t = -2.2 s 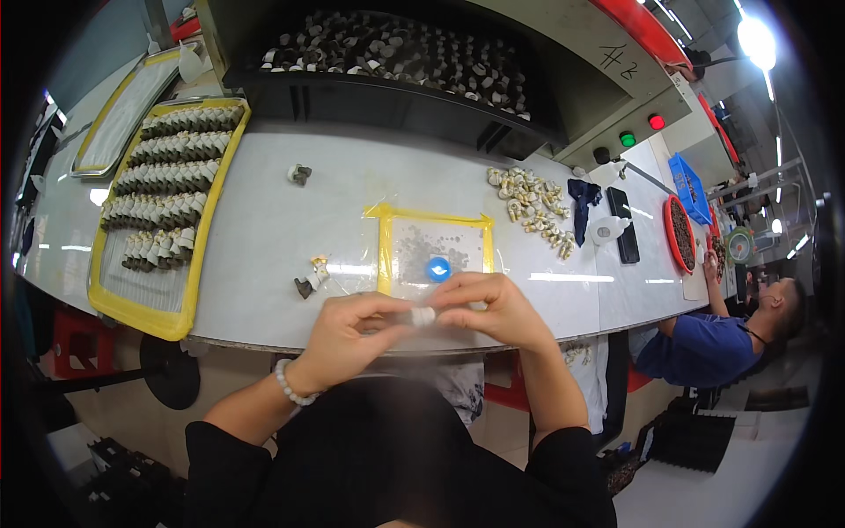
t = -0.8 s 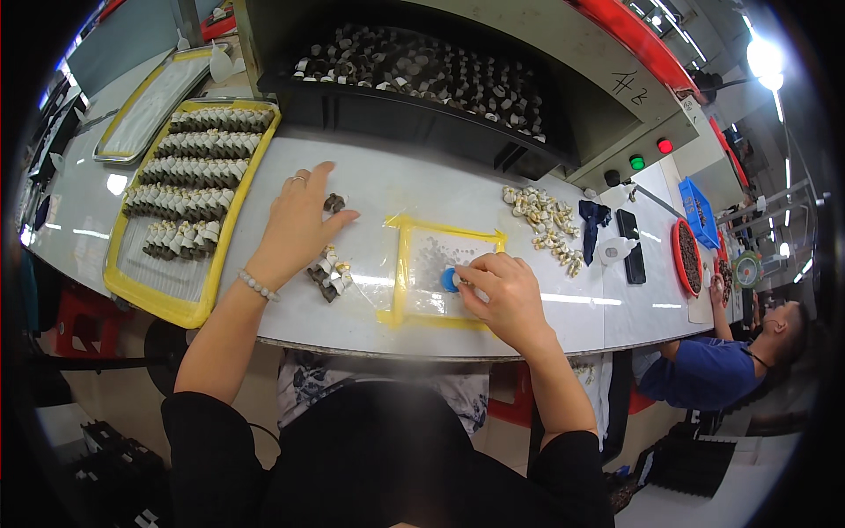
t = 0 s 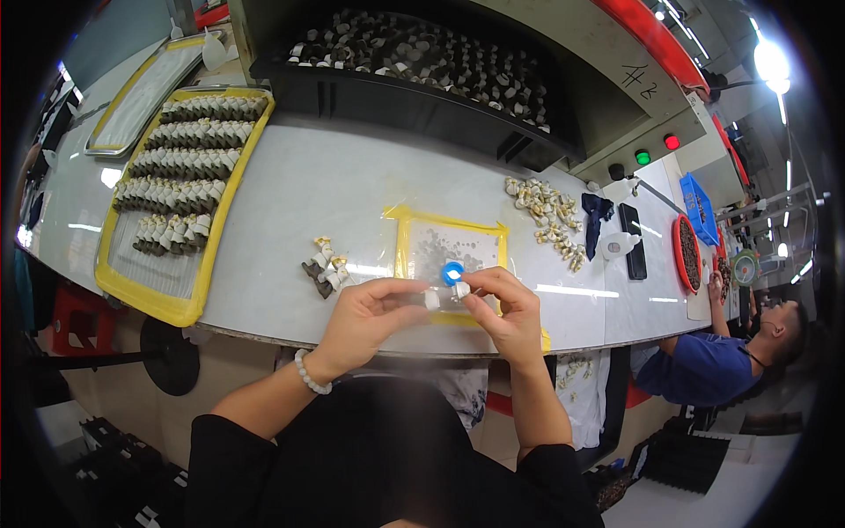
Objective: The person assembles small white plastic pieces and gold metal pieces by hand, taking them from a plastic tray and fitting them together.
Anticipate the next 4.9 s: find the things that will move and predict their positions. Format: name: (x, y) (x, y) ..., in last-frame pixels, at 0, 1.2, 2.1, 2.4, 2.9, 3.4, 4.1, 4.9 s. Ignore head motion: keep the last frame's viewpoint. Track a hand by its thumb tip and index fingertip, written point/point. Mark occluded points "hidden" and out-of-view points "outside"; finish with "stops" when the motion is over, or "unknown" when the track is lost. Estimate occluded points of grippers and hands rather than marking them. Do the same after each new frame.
assembled white, gold and dark figurine: (318, 259) (318, 259) (318, 259) (318, 254) (321, 258) (324, 264) (119, 238) (123, 228)
white and dark figurine body: (329, 281) (329, 281) (329, 281) (331, 277) (335, 275) (343, 272) (129, 242) (134, 232)
white and gold figurine top: (339, 265) (339, 265) hidden hidden (342, 257) (351, 254) (135, 227) (140, 220)
white and dark figurine body: (426, 300) (289, 252) (309, 254) (311, 255) (314, 254) (325, 252) (116, 239) (122, 230)
white and gold figurine top: (461, 290) (300, 234) (319, 238) (321, 233) (327, 236) (335, 234) (122, 224) (130, 218)
left hand: (419, 314)/(427, 289) (290, 261)/(290, 243) (308, 260)/(308, 244) (321, 265)/(316, 245) (319, 273)/(314, 245) (341, 285)/(332, 257) (137, 240)/(118, 236) (141, 233)/(125, 222)
right hand: (463, 300)/(462, 277) (541, 238)/(553, 232) (354, 288)/(342, 263) (357, 286)/(343, 262) (357, 280)/(354, 267) (363, 277)/(363, 265) (371, 284)/(366, 263) unknown

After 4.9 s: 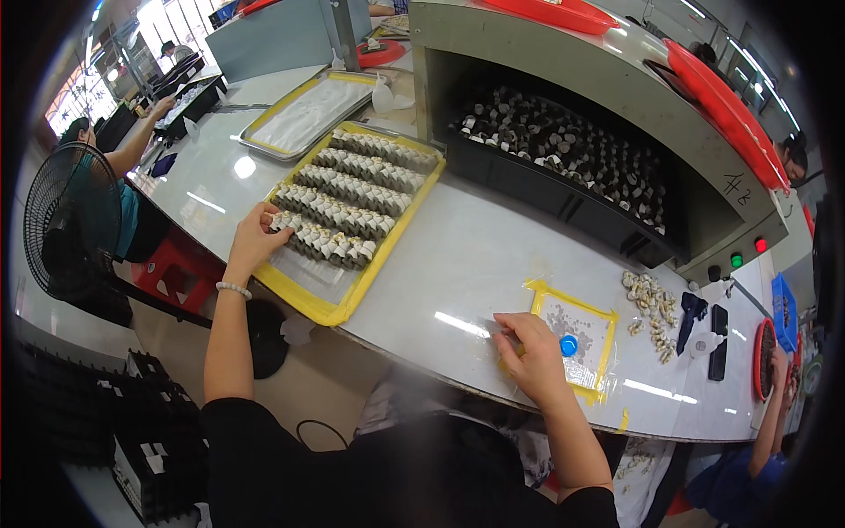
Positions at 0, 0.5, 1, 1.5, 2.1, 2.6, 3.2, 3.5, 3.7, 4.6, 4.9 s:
handful of white and dark figurine bodies: hidden hidden hidden hidden (535, 168) (531, 165) (538, 157) (540, 151) (536, 154) (472, 247) (471, 263)
left hand: (291, 231)/(276, 216) (287, 236)/(278, 215) (289, 230)/(285, 209) (491, 172)/(482, 126) (500, 169)/(499, 138) (508, 173)/(507, 140) (517, 171)/(527, 143) (527, 165)/(534, 140) (526, 157)/(533, 139) (462, 263)/(474, 228) (456, 287)/(468, 233)

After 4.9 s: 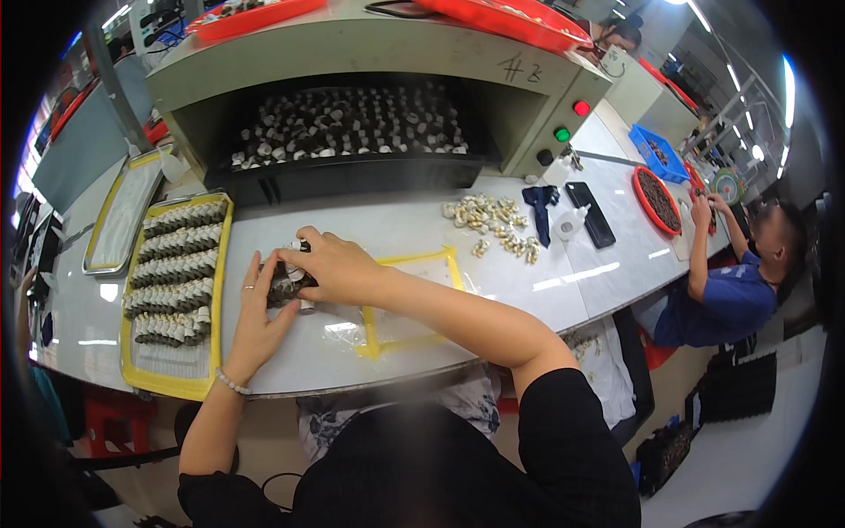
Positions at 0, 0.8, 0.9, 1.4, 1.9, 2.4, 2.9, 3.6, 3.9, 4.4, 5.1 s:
white and dark figurine body: hidden (348, 322) (346, 325) (372, 333) (376, 322) (387, 328) (386, 329) (328, 344) (315, 344) stops
white and gold figurine top: hidden (463, 283) (454, 302) (447, 306) (422, 300) (425, 298) (408, 326) (336, 334) (323, 327) (320, 326) (315, 325)
white and dark figurine body: hidden hidden hidden hidden hidden hidden hidden hidden (283, 298) (323, 312) (384, 331)
white and gold figurine top: hidden hidden hidden hidden hidden hidden hidden hidden (533, 250) (467, 291) (419, 301)
left hand: (291, 307)/(273, 256) (353, 334)/(350, 311) (354, 337)/(347, 315) (363, 325)/(380, 318) (379, 331)/(386, 310) (386, 338)/(384, 317) (385, 338)/(383, 324) (341, 355)/(332, 343) (327, 337)/(311, 321) (325, 305)/(320, 291) (378, 334)/(383, 320)
right hand: (307, 294)/(288, 258) (469, 289)/(466, 273) (464, 308)/(456, 292) (451, 314)/(445, 297) (426, 306)/(420, 294) (429, 309)/(421, 295) (411, 334)/(403, 315) (503, 273)/(508, 262) (532, 259)/(540, 245) (475, 299)/(470, 282) (428, 306)/(423, 300)

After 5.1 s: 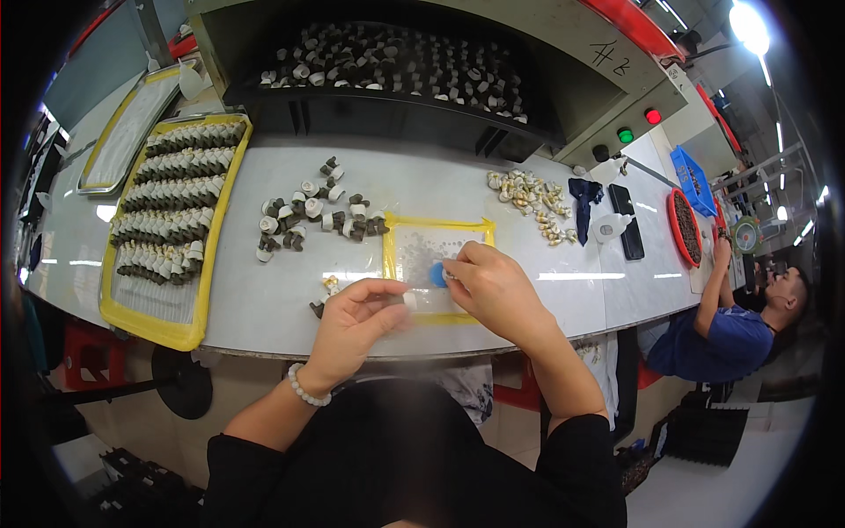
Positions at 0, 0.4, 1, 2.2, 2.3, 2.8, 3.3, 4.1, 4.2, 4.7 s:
white and dark figurine body: (405, 301) (411, 297) (414, 304) (330, 308) stops
white and gold figurine top: (448, 273) (453, 276) (432, 303) (341, 289) stops
white and dark figurine body: hidden hidden (266, 248) (266, 248) (274, 249) (320, 254) (410, 312) (420, 307) (419, 309) (413, 304)
white and gold figurine top: hidden hidden hidden (521, 260) (495, 272) (493, 270) (500, 285) (452, 272) stops
left hand: (398, 303)/(405, 288) (399, 301)/(403, 285) (403, 306)/(405, 294) (294, 276)/(281, 257) (298, 260)/(288, 238) (326, 272)/(322, 243) (429, 321)/(429, 293) (421, 324)/(420, 297) (420, 325)/(421, 298) (411, 319)/(417, 293)
right hand: (455, 281)/(450, 272) (460, 285)/(452, 264) (438, 311)/(428, 290) (526, 269)/(525, 248) (506, 281)/(502, 260) (495, 295)/(490, 274) (506, 295)/(503, 276) (462, 281)/(454, 266) (462, 281)/(454, 267) (456, 292)/(452, 268)

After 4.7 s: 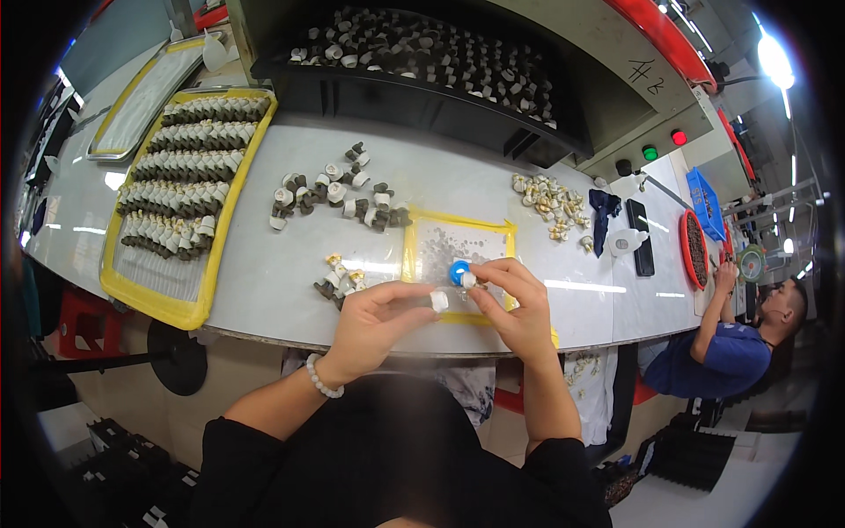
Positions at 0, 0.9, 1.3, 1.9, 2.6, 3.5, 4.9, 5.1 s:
white and dark figurine body: (327, 284) (327, 284) (327, 284) (338, 274) (112, 240) (113, 230) hidden hidden
white and gold figurine top: (334, 263) (334, 263) (334, 263) (345, 262) (120, 225) (121, 219) hidden hidden
white and dark figurine body: (343, 294) (343, 294) (343, 294) (350, 290) (119, 242) (121, 234) hidden hidden
white and gold figurine top: (355, 279) (355, 279) (355, 279) (358, 273) (126, 227) (127, 220) hidden hidden
white and dark figurine body: (433, 301) (409, 316) (320, 272) (326, 264) (107, 238) (109, 232) hidden hidden
white and gold figurine top: (470, 279) (429, 306) (325, 251) (331, 245) (111, 222) (114, 217) hidden hidden
white and dark figurine body: hidden hidden hidden hidden hidden (283, 217) (391, 290) (404, 291)
left hand: (426, 315)/(434, 290) (395, 330)/(399, 302) (319, 285)/(316, 262) (341, 301)/(332, 270) (130, 236)/(112, 230) (129, 229)/(115, 222) (378, 290)/(385, 261) (394, 293)/(404, 266)
right hand: (473, 292)/(472, 268) (443, 331)/(441, 298) (375, 305)/(365, 282) (368, 295)/(365, 276) (379, 300)/(377, 279) (382, 300)/(378, 279) (540, 249)/(548, 245) (541, 248)/(557, 250)

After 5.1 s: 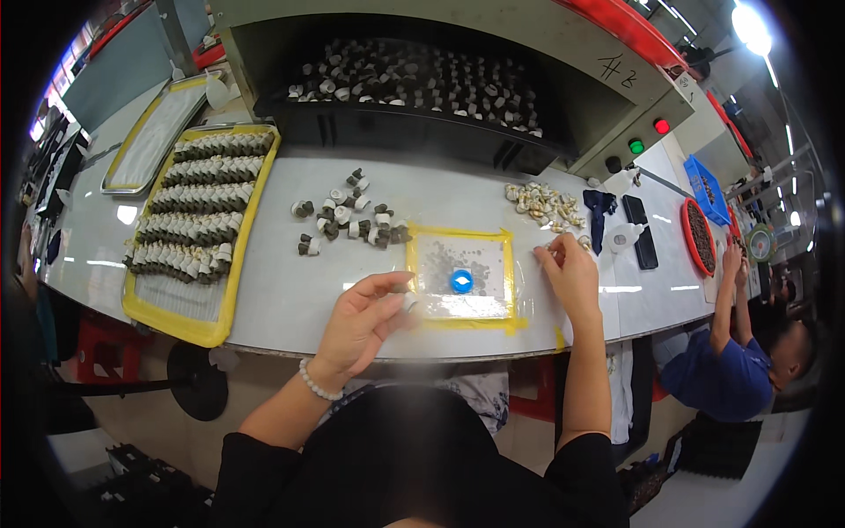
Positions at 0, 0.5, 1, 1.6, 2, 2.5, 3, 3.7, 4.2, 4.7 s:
white and dark figurine body: (405, 301) (410, 303) (408, 302) (399, 301) (403, 298) (420, 301) (423, 302) (430, 314) (388, 314) (345, 303)
white and gold figurine top: hidden (547, 246) (499, 284) (488, 275) (476, 278) (465, 281) (467, 280) (447, 312) (403, 307) (354, 285)
white and gold figurine top: hidden hidden (581, 242) (581, 242) (581, 242) (581, 242) (581, 242) (581, 242) (581, 242) (565, 250)
left hand: (396, 303)/(404, 278) (395, 299)/(401, 287) (401, 306)/(411, 286) (383, 289)/(397, 282) (393, 300)/(398, 283) (410, 306)/(413, 287) (410, 309)/(414, 292) (416, 318)/(422, 304) (383, 325)/(379, 310) (311, 281)/(295, 258)
right hand: (537, 251)/(553, 252) (536, 251)/(545, 244) (496, 294)/(497, 273) (491, 286)/(489, 268) (483, 289)/(479, 270) (474, 289)/(466, 279) (474, 289)/(463, 269) (451, 316)/(440, 294) (514, 277)/(511, 261) (567, 257)/(567, 240)

